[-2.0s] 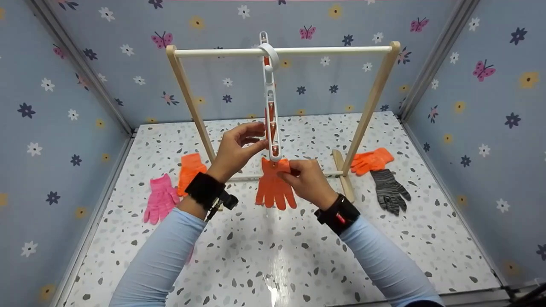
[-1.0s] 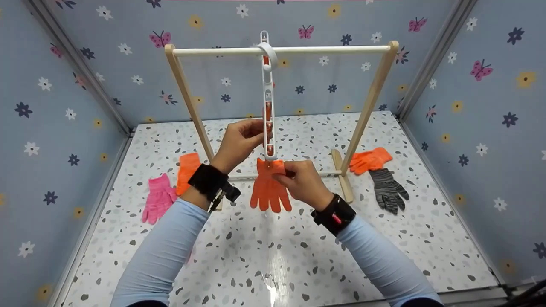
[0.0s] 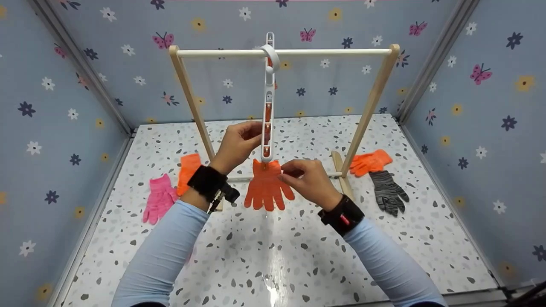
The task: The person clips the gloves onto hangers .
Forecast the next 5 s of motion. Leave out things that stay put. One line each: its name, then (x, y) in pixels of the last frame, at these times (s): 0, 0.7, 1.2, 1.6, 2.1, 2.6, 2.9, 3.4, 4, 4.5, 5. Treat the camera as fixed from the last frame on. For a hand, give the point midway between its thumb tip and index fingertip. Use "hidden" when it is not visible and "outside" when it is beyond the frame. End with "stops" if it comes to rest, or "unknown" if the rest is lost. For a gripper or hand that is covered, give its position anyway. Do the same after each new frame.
right hand: (273, 171) (291, 164) (305, 160) (314, 158) (331, 157) (344, 156) (350, 156) (361, 155) (369, 155) (374, 159) (376, 164)

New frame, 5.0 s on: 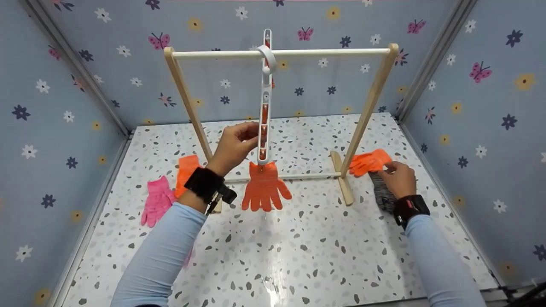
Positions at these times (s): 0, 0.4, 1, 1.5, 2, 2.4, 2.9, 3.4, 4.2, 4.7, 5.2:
dark grey knit glove: (382, 193) (382, 193) (380, 192) (377, 192) (373, 195) (371, 198) (372, 197) stops
right hand: (375, 164) (377, 168) (373, 175) (370, 182) (365, 187) (360, 190) (365, 180) (369, 184) (367, 187) stops

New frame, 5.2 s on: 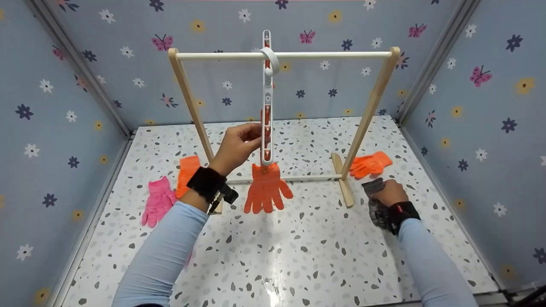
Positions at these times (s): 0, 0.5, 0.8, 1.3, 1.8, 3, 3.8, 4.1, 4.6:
dark grey knit glove: (376, 202) (378, 199) (378, 197) (379, 191) (379, 184) (373, 169) (366, 165) (362, 164) (354, 163)
right hand: (367, 190) (372, 187) (374, 182) (376, 177) (375, 169) (371, 157) (364, 156) (360, 154) (352, 153)

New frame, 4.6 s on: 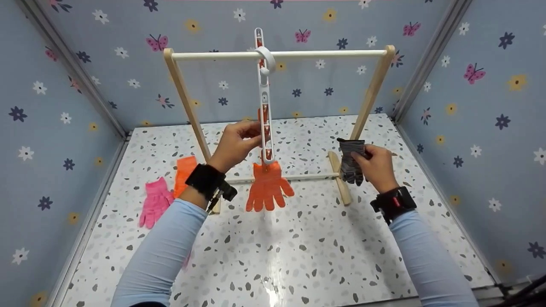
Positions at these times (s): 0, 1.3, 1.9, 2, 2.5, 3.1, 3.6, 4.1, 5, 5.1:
dark grey knit glove: (351, 161) (329, 162) (321, 163) (320, 163) (314, 164) (310, 164) (302, 164) (295, 165) (289, 159) (288, 158)
right hand: (349, 151) (326, 154) (317, 155) (315, 155) (310, 155) (304, 155) (296, 156) (291, 157) (282, 158) (282, 158)

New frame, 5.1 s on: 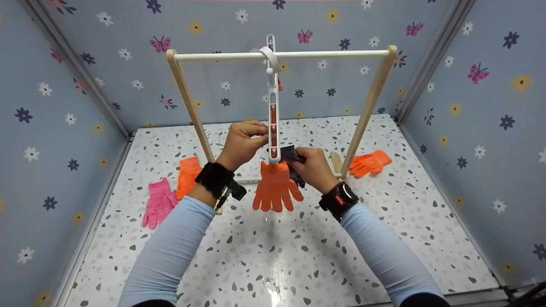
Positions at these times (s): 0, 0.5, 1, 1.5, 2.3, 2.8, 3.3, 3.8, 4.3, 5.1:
dark grey knit glove: (290, 159) (287, 156) (285, 155) (285, 154) (285, 154) (286, 153) (274, 154) stops
left hand: (267, 132) (268, 131) (267, 131) (267, 132) (269, 131) (268, 130) (262, 123) (259, 115) (259, 110) (265, 111)

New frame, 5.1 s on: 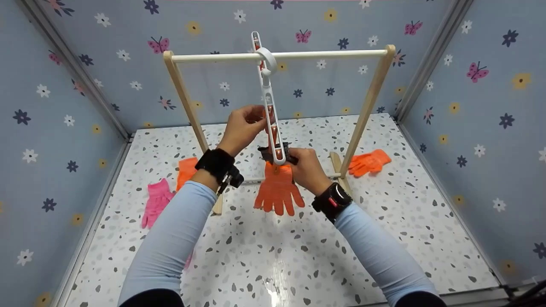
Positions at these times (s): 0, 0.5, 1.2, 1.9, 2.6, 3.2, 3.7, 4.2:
right hand: (273, 157) (271, 157) (273, 159) (277, 155) (291, 147) (309, 143) (328, 139) (341, 137)

